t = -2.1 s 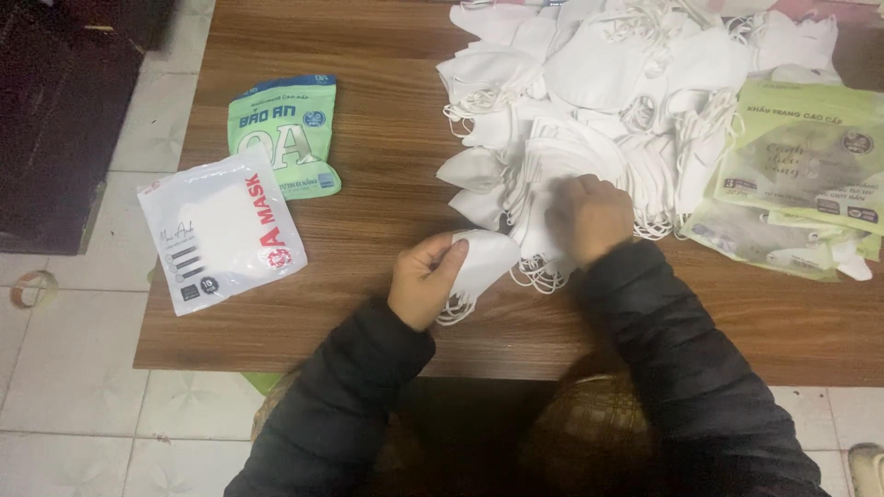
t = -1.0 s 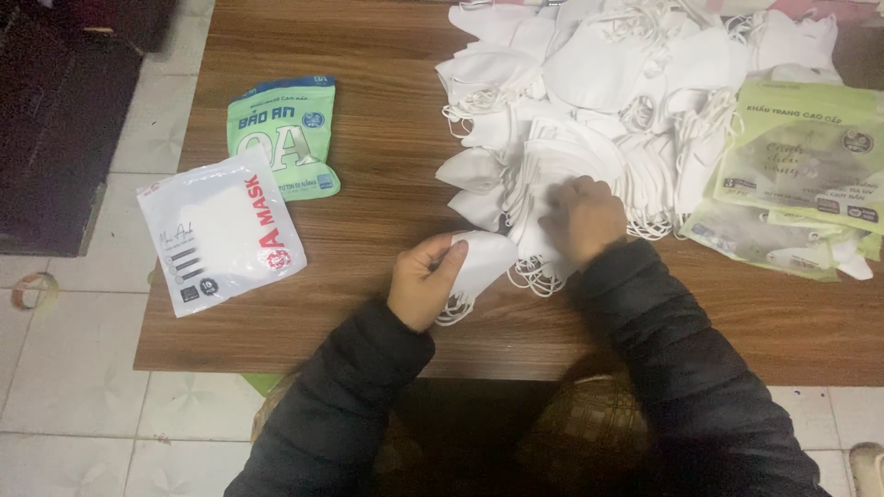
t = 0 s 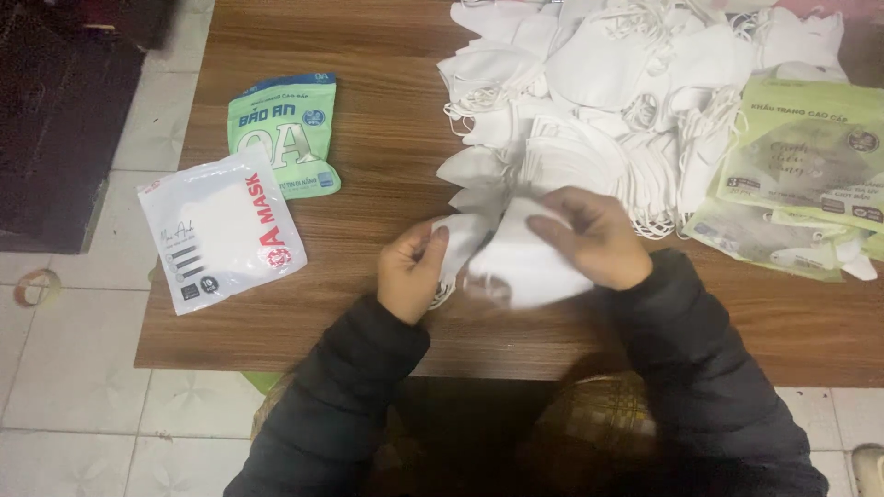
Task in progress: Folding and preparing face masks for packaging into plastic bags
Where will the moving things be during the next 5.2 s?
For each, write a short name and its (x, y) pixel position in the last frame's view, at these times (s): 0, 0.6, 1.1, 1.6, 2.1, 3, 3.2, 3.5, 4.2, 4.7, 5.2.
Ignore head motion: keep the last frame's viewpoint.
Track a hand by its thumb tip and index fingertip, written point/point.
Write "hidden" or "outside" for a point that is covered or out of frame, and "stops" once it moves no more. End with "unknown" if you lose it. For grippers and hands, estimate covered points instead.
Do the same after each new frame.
stack of white face masks: (457, 246) (468, 273) (486, 281) (487, 278) (483, 267) (470, 255) (458, 248) (458, 252) (478, 276) (489, 278) (486, 275)
white folded face mask: (528, 258) (509, 276) hidden hidden hidden hidden hidden hidden hidden hidden hidden
white folded face mask: hidden (565, 200) (565, 200) (565, 200) (565, 200) (538, 228) (523, 257) (509, 281) (503, 275) hidden hidden
left hand: (444, 232)/(452, 223) (468, 243)/(476, 234) (471, 245)/(478, 237) (473, 250)/(476, 240) (470, 247)/(473, 239) (455, 238)/(457, 227) (448, 231)/(450, 220) (457, 237)/(457, 224) (473, 245)/(477, 234) (478, 252)/(477, 235) (481, 255)/(481, 240)
right hand: (521, 225)/(518, 216) (494, 244)/(494, 237) (488, 255)/(488, 247) (487, 246)/(486, 243) (555, 224)/(566, 186) (546, 208)/(550, 196) (517, 232)/(518, 221) (503, 255)/(502, 245) (497, 248)/(499, 239) (491, 251)/(493, 240) (492, 257)/(495, 238)

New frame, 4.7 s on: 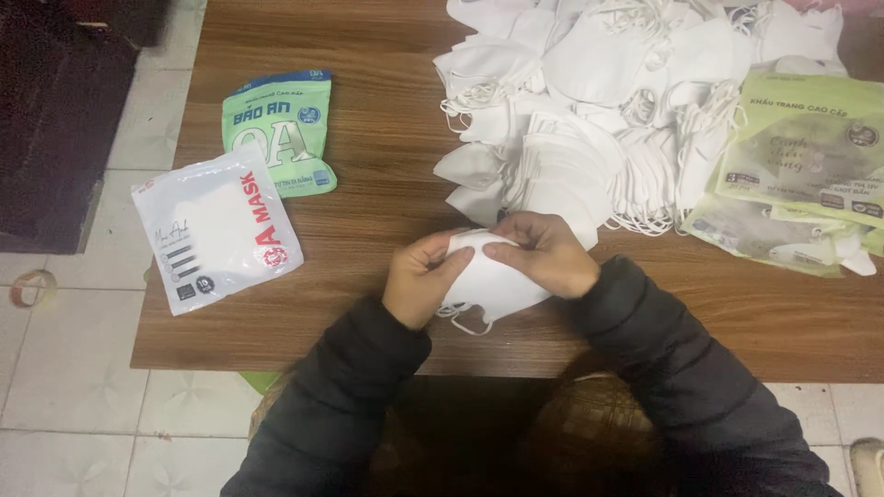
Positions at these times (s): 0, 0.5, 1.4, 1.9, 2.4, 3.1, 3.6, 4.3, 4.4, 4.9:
stack of white face masks: (486, 276) (484, 273) (482, 266) (482, 266) (464, 252) (467, 270) (485, 277) (480, 267) stops
white folded face mask: (566, 191) (566, 191) (566, 191) (542, 230) (545, 220) (504, 277) hidden hidden hidden hidden
left hand: (475, 250)/(474, 233) (478, 253)/(478, 238) (468, 250)/(470, 237) (470, 250)/(472, 237) (447, 234)/(450, 224) (470, 249)/(472, 236) (467, 243)/(477, 238) (465, 246)/(467, 235) stops
right hand: (489, 249)/(491, 238) (489, 255)/(493, 235) (552, 217)/(564, 185) (552, 219)/(563, 184) (571, 181)/(582, 176) (493, 260)/(493, 248) (486, 255)/(491, 246) (536, 216)/(539, 189) (543, 218)/(552, 188) (551, 216)/(563, 185)

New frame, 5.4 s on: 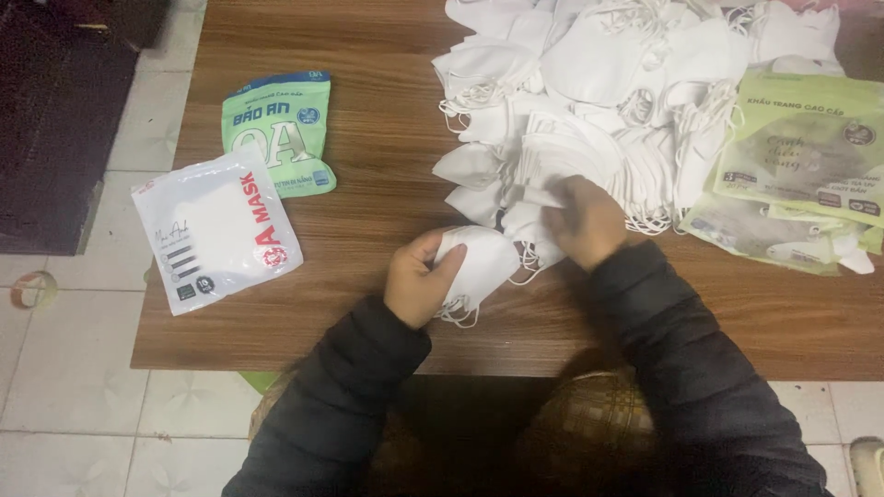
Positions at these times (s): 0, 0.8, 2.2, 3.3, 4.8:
white folded face mask: (536, 221) (502, 274) hidden hidden hidden
right hand: (544, 211)/(551, 190) (494, 251)/(493, 243) (539, 207)/(547, 188) (554, 211)/(565, 188) (568, 184)/(571, 181)

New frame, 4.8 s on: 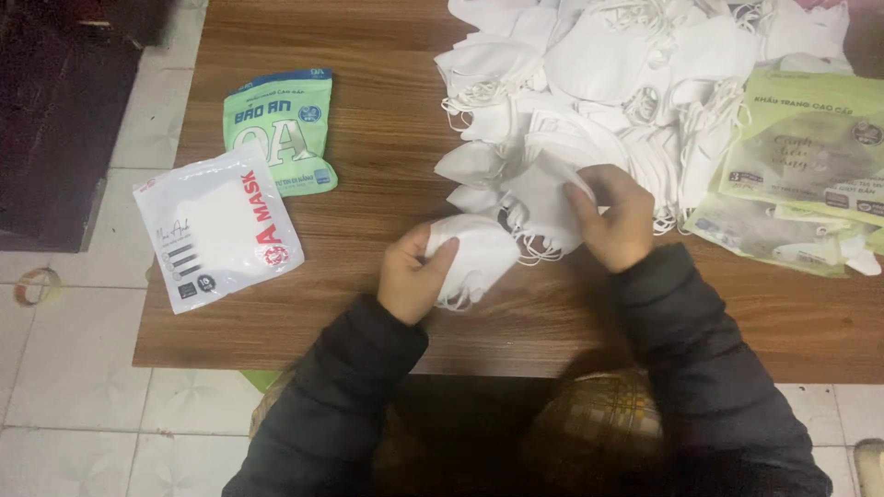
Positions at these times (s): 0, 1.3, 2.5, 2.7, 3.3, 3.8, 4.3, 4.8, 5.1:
stack of white face masks: (472, 255) (480, 271) (445, 274) (445, 274) (453, 274) (450, 279) stops
white folded face mask: (550, 203) (493, 278) hidden hidden hidden hidden hidden hidden hidden
left hand: (456, 236)/(457, 226) (470, 250)/(474, 235) (421, 211)/(445, 217) (418, 213)/(442, 227) (431, 205)/(449, 219) (433, 216)/(451, 237) (450, 215)/(474, 232) (436, 217)/(457, 232) (438, 220)/(461, 236)
right hand: (571, 183)/(574, 180) (497, 251)/(506, 238) (434, 272)/(449, 249) (435, 275)/(450, 254) (472, 260)/(463, 238) (471, 264)/(457, 244) (472, 257)/(463, 232) (469, 261)/(472, 204) (465, 258)/(459, 217)

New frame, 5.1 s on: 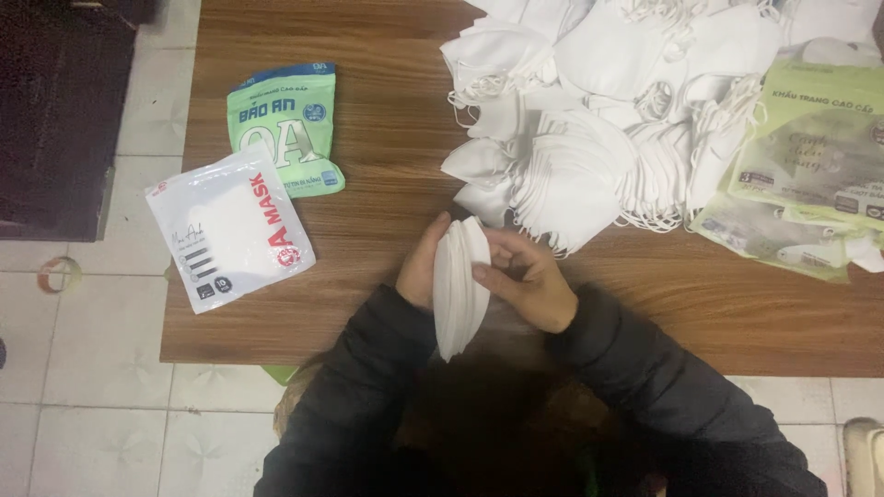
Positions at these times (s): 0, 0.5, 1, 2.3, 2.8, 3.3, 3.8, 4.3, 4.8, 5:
right hand: (470, 271)/(465, 230) (478, 262)/(467, 239) (482, 274)/(471, 247) (477, 281)/(472, 248) (486, 261)/(473, 243) (478, 277)/(474, 242) (481, 273)/(474, 237) (475, 282)/(472, 244) stops

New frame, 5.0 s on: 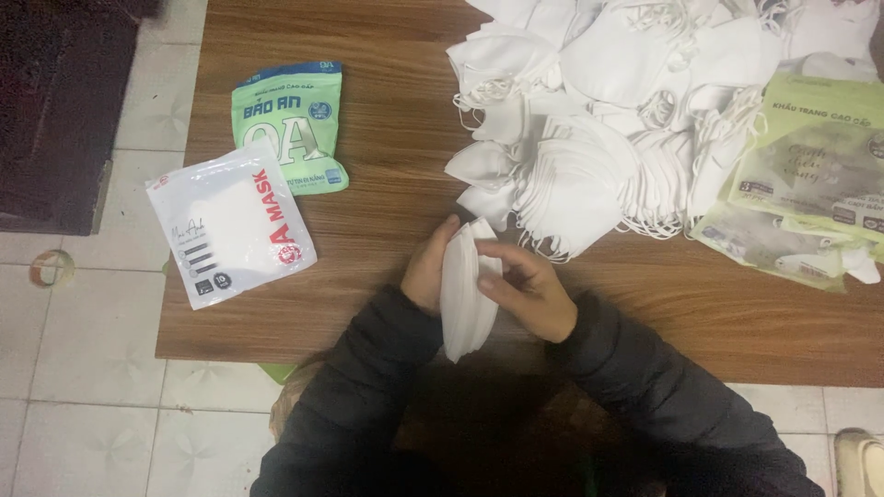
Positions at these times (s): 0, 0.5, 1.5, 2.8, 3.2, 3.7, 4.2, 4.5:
stack of white face masks: (468, 290) (468, 289) (468, 288) (470, 291) (469, 290) (474, 290) (487, 247) (479, 232)
left hand: (445, 207)/(461, 226) (448, 210)/(465, 225) (447, 220)/(465, 231) (452, 214)/(470, 231) (451, 212)/(464, 226) (471, 228)/(464, 241) (459, 211)/(451, 199) (482, 252)/(449, 205)
right hand: (482, 282)/(476, 248) (483, 279)/(474, 246) (478, 280)/(466, 256) (478, 277)/(476, 227) (472, 287)/(471, 247) (467, 282)/(477, 226) (511, 239)/(519, 212) (501, 259)/(505, 224)

